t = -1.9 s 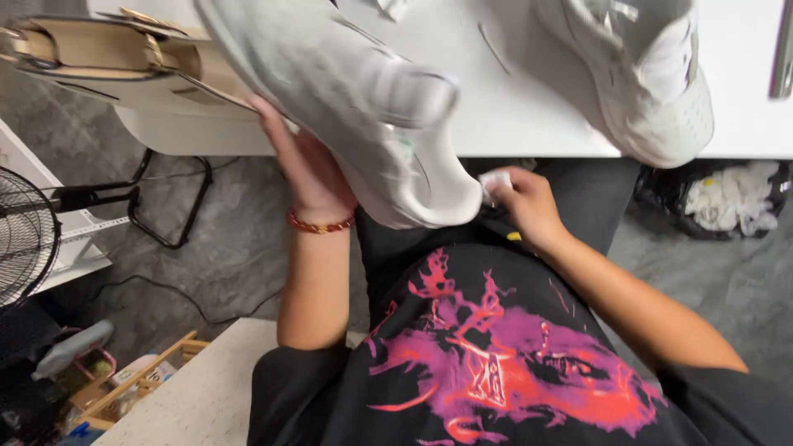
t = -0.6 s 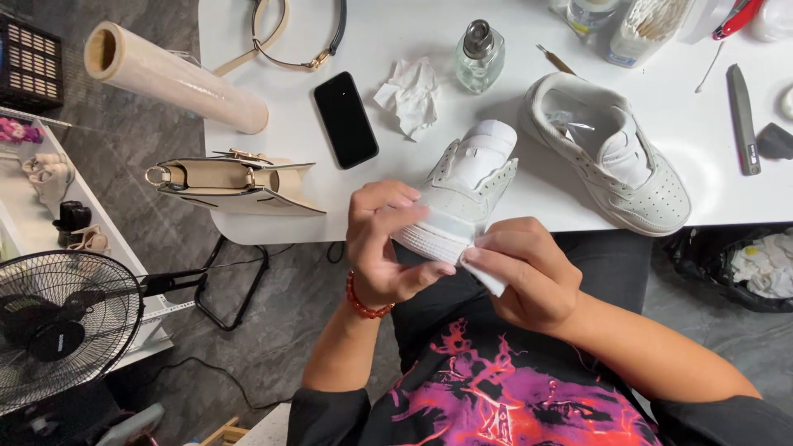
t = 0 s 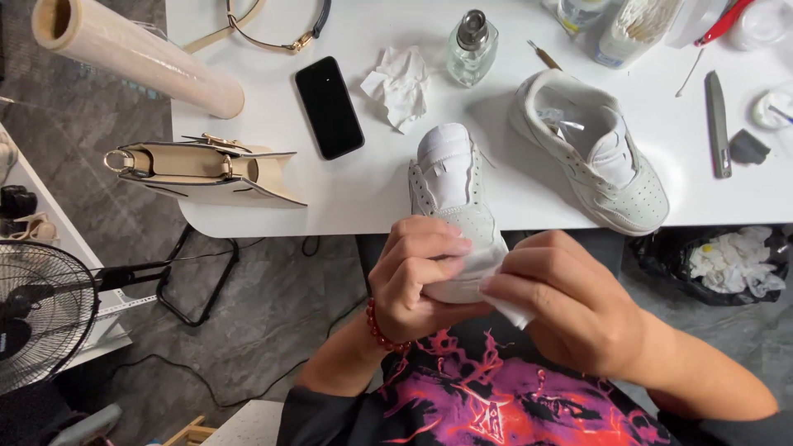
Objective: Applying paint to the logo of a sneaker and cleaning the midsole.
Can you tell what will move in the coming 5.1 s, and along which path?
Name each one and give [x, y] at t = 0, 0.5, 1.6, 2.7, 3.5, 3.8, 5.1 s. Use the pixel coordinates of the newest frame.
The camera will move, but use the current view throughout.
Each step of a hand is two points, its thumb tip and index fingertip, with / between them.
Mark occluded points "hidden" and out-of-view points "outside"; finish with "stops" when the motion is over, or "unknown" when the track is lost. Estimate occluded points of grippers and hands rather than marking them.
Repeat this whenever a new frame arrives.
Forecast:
white sneaker with pale blue logo: [454, 217] [409, 237] [396, 242] [397, 246] [388, 245] [388, 244] [380, 251]
small white cleaning wipe: [511, 307] [468, 284] [428, 292] [435, 222] [429, 212] [430, 214] [413, 230]
left hand: [504, 299]/[456, 267] [444, 309]/[387, 281] [403, 338]/[348, 334] [397, 335]/[345, 336] [384, 337]/[336, 338] [385, 335]/[336, 333] [384, 335]/[331, 333]
right hand: [516, 301]/[492, 276] [453, 276]/[451, 261] [422, 288]/[411, 270] [451, 227]/[437, 212] [445, 214]/[432, 209] [442, 223]/[434, 215] [430, 238]/[419, 235]

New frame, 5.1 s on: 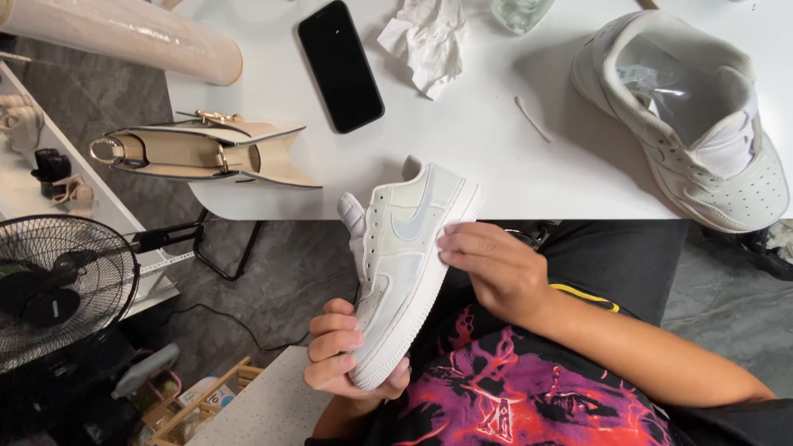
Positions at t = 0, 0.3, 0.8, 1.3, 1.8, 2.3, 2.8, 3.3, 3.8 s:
white sneaker with pale blue logo: [403, 266] [395, 272] [400, 277] [405, 290] [408, 308] [441, 340] [478, 398] [409, 336] [516, 337]
small white cleaning wipe: [441, 244] [432, 287] [444, 266] [483, 194] [481, 180] [561, 242] [585, 373] [554, 270] [637, 254]
left hand: [407, 362]/[350, 362] [424, 352]/[351, 362] [421, 352]/[355, 359] [403, 358]/[345, 364] [401, 340]/[340, 351] [434, 388]/[345, 312] [399, 314]/[378, 289] [423, 289]/[368, 260] [426, 280]/[376, 273]
right hand: [461, 252]/[448, 253] [457, 297]/[443, 292] [467, 270]/[452, 270] [503, 205]/[481, 192] [486, 180]/[470, 175] [564, 242]/[559, 243] [618, 388]/[604, 410] [567, 274]/[559, 271] [621, 253]/[618, 239]

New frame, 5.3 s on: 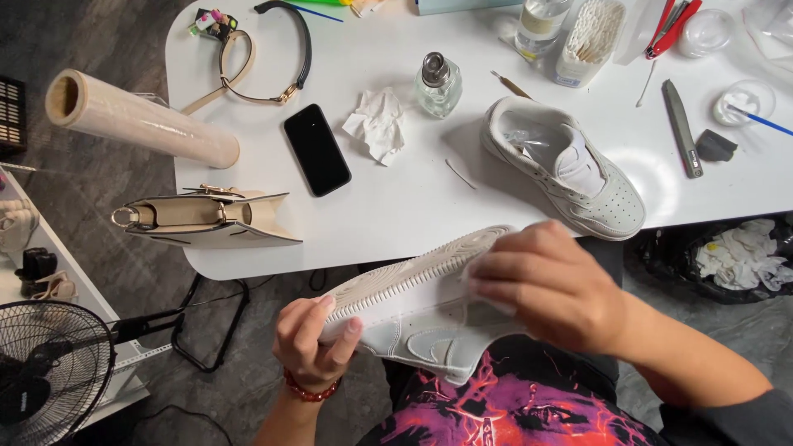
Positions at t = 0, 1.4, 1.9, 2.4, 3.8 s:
white sneaker with pale blue logo: [421, 310] [339, 67] [376, 45] stops
white sneaker with pale blue logo: [564, 166] [564, 166] [564, 166] [564, 166] [583, 158]
small white cleaning wipe: [478, 287] [531, 278] [576, 268] [711, 44] [660, 150]
clear plastic shoe stuffing: [530, 138] [530, 138] [530, 138] [530, 138] [547, 127]
left hand: [365, 314]/[355, 318] [335, 132]/[297, 79] [332, 110]/[298, 55] [396, 95]/[378, 84] [550, 139]/[539, 119]
right hand: [496, 293]/[477, 278] [535, 279]/[525, 270] [582, 269]/[573, 257] [731, 65]/[718, 51] [662, 149]/[659, 142]

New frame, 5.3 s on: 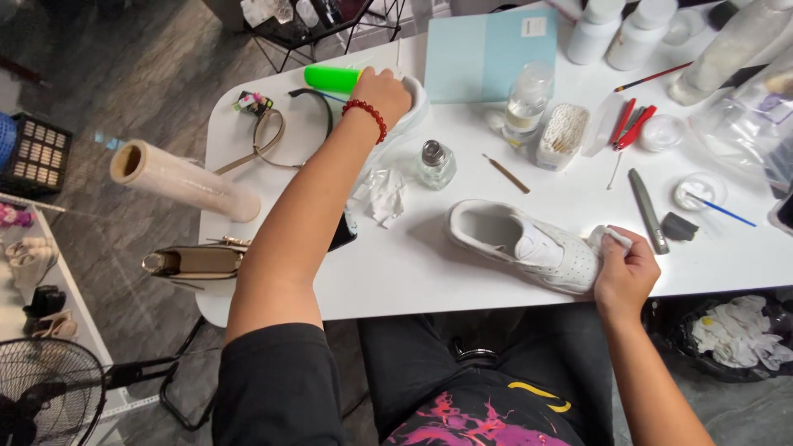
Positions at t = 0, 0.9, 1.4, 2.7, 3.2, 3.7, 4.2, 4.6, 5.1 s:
white sneaker with pale blue logo: [527, 245] [525, 247] [527, 247] [529, 243] [520, 242] [512, 234] stops
small white cleaning wipe: [610, 238] [609, 240] [612, 243] [610, 247] [611, 244] [554, 303] [477, 324] [459, 327] [449, 297]
clear plastic shoe stuffing: [359, 173] [361, 177] [363, 175] [288, 196] [281, 197] stops
left hand: [385, 108]/[390, 107] [379, 113]/[391, 109] [396, 86]/[396, 86] [356, 213]/[340, 181] [374, 241]/[347, 214] [466, 327]/[462, 305] [472, 333]/[469, 303] [456, 334]/[429, 306] [438, 323]/[410, 262]
right hand: [610, 237]/[609, 231] [607, 240]/[607, 233] [610, 241]/[610, 235] [608, 244]/[609, 239] [616, 241]/[612, 233] [564, 305]/[558, 288] [482, 343]/[476, 327] [476, 353]/[463, 334] [464, 309]/[470, 284]

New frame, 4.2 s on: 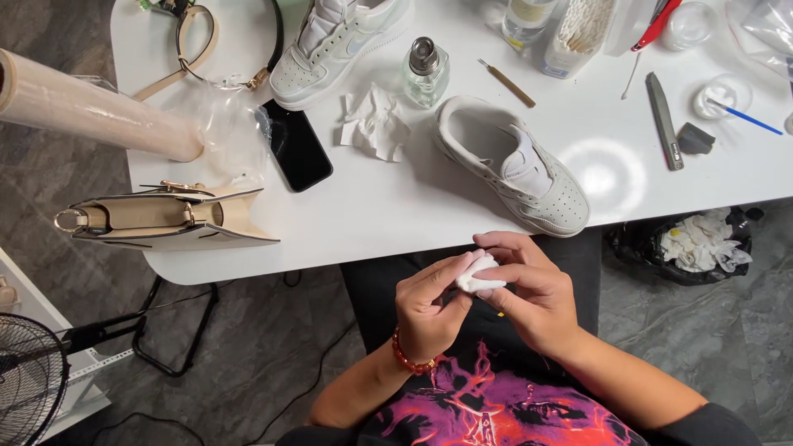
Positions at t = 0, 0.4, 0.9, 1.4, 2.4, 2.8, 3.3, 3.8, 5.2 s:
small white cleaning wipe: [478, 274] [459, 280] [449, 249] [421, 57] [467, 29] [465, 35] [457, 38] [463, 42] [452, 43]
left hand: [472, 284]/[469, 253] [455, 286]/[425, 260] [436, 277]/[398, 210] [412, 220]/[403, 207] [434, 71]/[408, 41] [438, 66]/[423, 40] [432, 66]/[420, 38] [428, 67]/[419, 41] [441, 78]/[426, 55]
right hand: [484, 293]/[476, 278] [478, 305]/[464, 288] [465, 261]/[473, 234] [427, 63]/[422, 56] [462, 29]/[465, 8] [467, 46]/[466, 29] [458, 51]/[459, 31] [464, 53]/[465, 36] [446, 48]/[460, 34]

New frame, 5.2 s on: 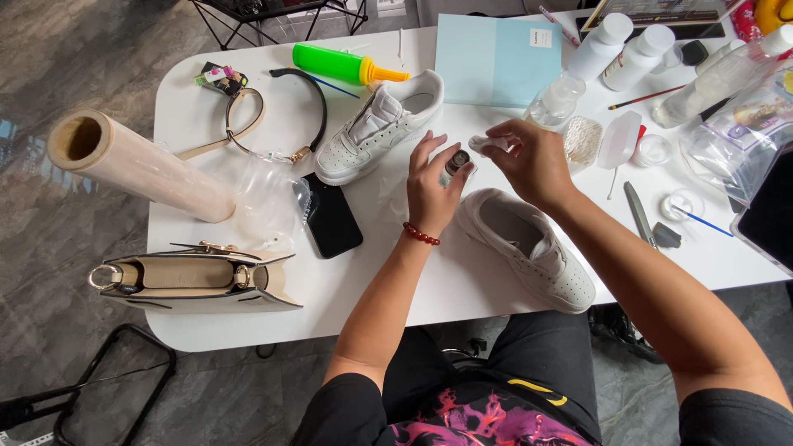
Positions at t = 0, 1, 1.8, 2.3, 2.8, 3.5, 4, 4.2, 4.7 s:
white sneaker with pale blue logo: [528, 249] [528, 249] [528, 249] [528, 249] [528, 249] [477, 287] [439, 295] stops
small white cleaning wipe: [487, 144] [462, 162] [460, 165] [460, 163] [627, 260] [565, 303] [482, 292] [467, 270] [464, 291]
left hand: [472, 169]/[461, 149] [474, 175]/[452, 136] [475, 176]/[451, 135] [473, 174]/[449, 135] [504, 218]/[508, 199] [468, 276]/[446, 238] [434, 260]/[414, 239] [433, 255]/[414, 243] [435, 253]/[415, 238]
right hand: [483, 147]/[494, 137] [470, 161]/[467, 159] [473, 167]/[460, 161] [470, 164]/[464, 161] [634, 261]/[638, 242] [579, 305]/[577, 288] [494, 299]/[491, 280] [475, 279]/[466, 263] [475, 300]/[466, 286]

